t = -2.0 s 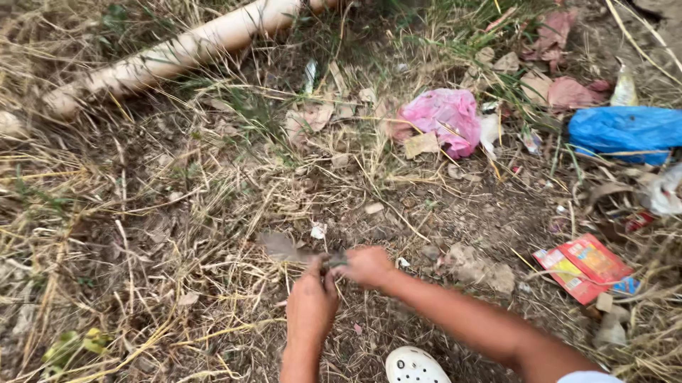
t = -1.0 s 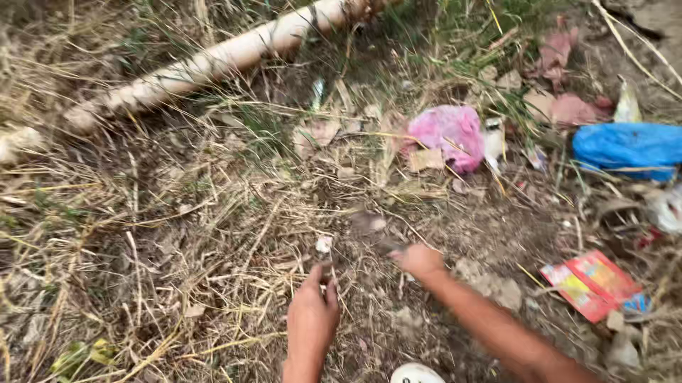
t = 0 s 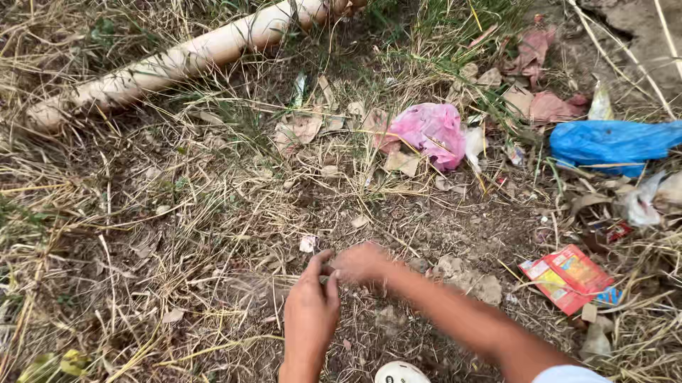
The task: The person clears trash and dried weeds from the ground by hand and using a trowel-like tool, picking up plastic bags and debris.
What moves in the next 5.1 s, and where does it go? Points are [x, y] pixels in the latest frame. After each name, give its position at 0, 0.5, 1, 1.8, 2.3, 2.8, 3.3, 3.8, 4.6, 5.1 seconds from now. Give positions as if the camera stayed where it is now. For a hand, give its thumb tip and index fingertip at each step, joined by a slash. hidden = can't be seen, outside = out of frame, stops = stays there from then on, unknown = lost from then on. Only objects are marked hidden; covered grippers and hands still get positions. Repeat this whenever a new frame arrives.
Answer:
trowel-like blade with black handle: [293, 280] [257, 288] [297, 263] [373, 224] [393, 214] [404, 168] [270, 247] [294, 260] [315, 289] [393, 295]
left hand: [332, 275]/[328, 253] [333, 273]/[327, 250] [335, 271]/[330, 248] [336, 275]/[331, 252] [324, 275]/[316, 249] [346, 263]/[338, 240] [303, 275]/[301, 288] [313, 281]/[297, 287] [320, 303]/[309, 283] [359, 334]/[360, 296]
right hand: [345, 276]/[348, 270] [319, 287]/[326, 284] [340, 277]/[353, 278] [383, 241]/[402, 246] [410, 221]/[423, 215] [421, 189]/[438, 195] [316, 282]/[312, 289] [381, 205]/[384, 202] [447, 303]/[446, 304] outside

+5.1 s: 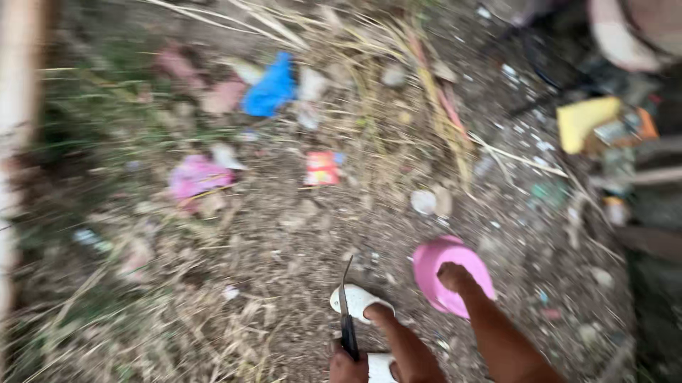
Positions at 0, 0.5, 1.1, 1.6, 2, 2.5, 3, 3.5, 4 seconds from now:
trowel-like blade with black handle: [345, 314] [461, 344] outside outside outside outside outside outside outside
pink plastic stool: [453, 274] [528, 325] [478, 328] [443, 322] [443, 329] [445, 344] [442, 319] [435, 348] hidden
left hand: [360, 353]/[336, 339] [472, 363]/[449, 354] outside outside outside outside outside outside outside
right hand: [443, 278]/[444, 281] [505, 349]/[512, 338] [466, 343]/[474, 343] [417, 358]/[418, 357] [390, 370]/[380, 357] outside/[382, 375] [381, 364]/[390, 360] [385, 357]/[390, 348] [366, 350]/[373, 338]

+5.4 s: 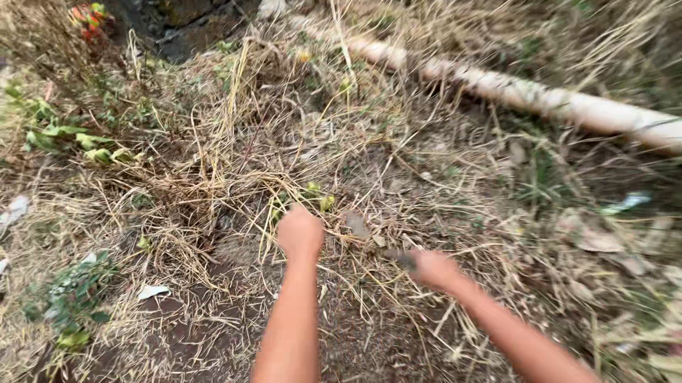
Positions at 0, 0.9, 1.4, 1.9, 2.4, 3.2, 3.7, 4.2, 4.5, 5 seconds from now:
trowel-like blade with black handle: [384, 248] [391, 225] [409, 257] [378, 289] [396, 301] [501, 251] [594, 206] [424, 304] [396, 323] [378, 355]
long dried yellow weed stalks: [304, 194] [330, 192] [333, 202] [341, 205] [343, 207] [354, 212] [363, 219] [363, 219] [362, 216] [358, 220]
left hand: [306, 218]/[299, 213] [294, 263]/[292, 268] [296, 237]/[290, 230] [296, 240]/[294, 234] [309, 228]/[307, 220] [333, 260]/[334, 257] [350, 256]/[348, 250] [350, 251]/[351, 249] [369, 236]/[374, 236] [437, 240]/[433, 222]
right hand: [413, 271]/[403, 255] [394, 240]/[404, 256] [418, 274]/[425, 286] [398, 311]/[411, 314] [410, 323]/[422, 323] [521, 262]/[508, 279] [606, 222]/[593, 237] [449, 328]/[452, 329] [431, 347]/[436, 347] [390, 369]/[404, 362]

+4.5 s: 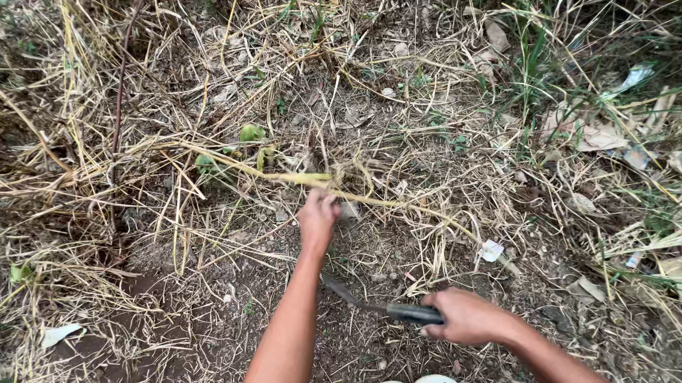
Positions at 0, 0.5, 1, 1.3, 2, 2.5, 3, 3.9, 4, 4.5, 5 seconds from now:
trowel-like blade with black handle: [382, 309] [366, 357] [407, 323] [429, 317] [419, 331] [341, 279] [488, 104] [486, 292] [490, 297] [566, 214] [417, 172]
long dried yellow weed stalks: [311, 181] [307, 185] [301, 206] [301, 206] [292, 205] [286, 206] [316, 129] [311, 201] stops
left hand: [328, 199]/[335, 197] [417, 188]/[409, 163] [334, 272]/[357, 258] [346, 271]/[350, 270] [272, 194]/[278, 198] [316, 195]/[305, 172] [294, 193]/[288, 171] [384, 236]/[386, 203] [393, 240]/[385, 198] [559, 212]/[509, 227] [434, 192]/[430, 211]
right hand: [429, 333]/[434, 327] [383, 376]/[399, 356] [444, 338]/[459, 331] [472, 332]/[485, 330] [462, 341]/[479, 336] [368, 292]/[382, 282] [487, 123]/[500, 140] [531, 325]/[549, 320] [527, 327]/[548, 327] [591, 262]/[588, 243] [509, 307]/[488, 276]

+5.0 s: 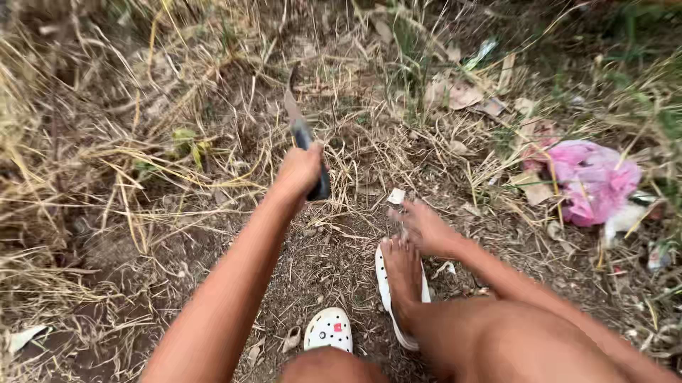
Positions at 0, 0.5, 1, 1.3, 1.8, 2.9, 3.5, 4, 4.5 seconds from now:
trowel-like blade with black handle: [302, 133] [305, 134] [314, 133] [308, 136] [293, 116] [233, 112] [301, 135] [397, 153] [315, 299]
left hand: [317, 146]/[321, 163] [319, 151]/[323, 170] [327, 151]/[325, 167] [317, 149]/[303, 161] [300, 144]/[268, 158] [267, 158]/[240, 172] [309, 148]/[299, 166] [396, 163]/[395, 222] [298, 199]/[287, 192]
right hand: [406, 232]/[388, 211] [393, 270]/[392, 262] [415, 263]/[403, 251] [501, 202]/[502, 200] [520, 214]/[519, 210] [483, 182]/[463, 161] [412, 216]/[408, 210] [385, 170]/[377, 193] [352, 307]/[360, 296]

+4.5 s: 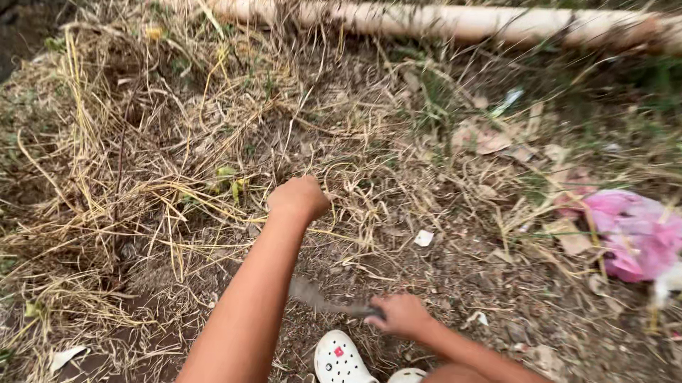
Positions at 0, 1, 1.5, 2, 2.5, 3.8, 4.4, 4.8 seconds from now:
trowel-like blade with black handle: [332, 306] [418, 271] [371, 220] [421, 201] [439, 207] [416, 270] [508, 243] [493, 265]
long dried yellow weed stalks: [266, 221] [266, 221] [266, 221] [266, 221] [296, 200] [336, 192] stops
left hand: [320, 198]/[310, 193] [249, 193]/[229, 198] [265, 211]/[255, 195] [277, 226]/[267, 217] [286, 221]/[278, 212] [339, 219]/[329, 207] [364, 210]/[357, 192] [362, 215]/[355, 198]
right hand: [369, 317]/[378, 307] [430, 281]/[442, 280] [380, 232]/[386, 231] [429, 219]/[435, 223] [439, 219]/[448, 232] [452, 296]/[463, 293] [526, 260]/[533, 263] [494, 291]/[506, 290]

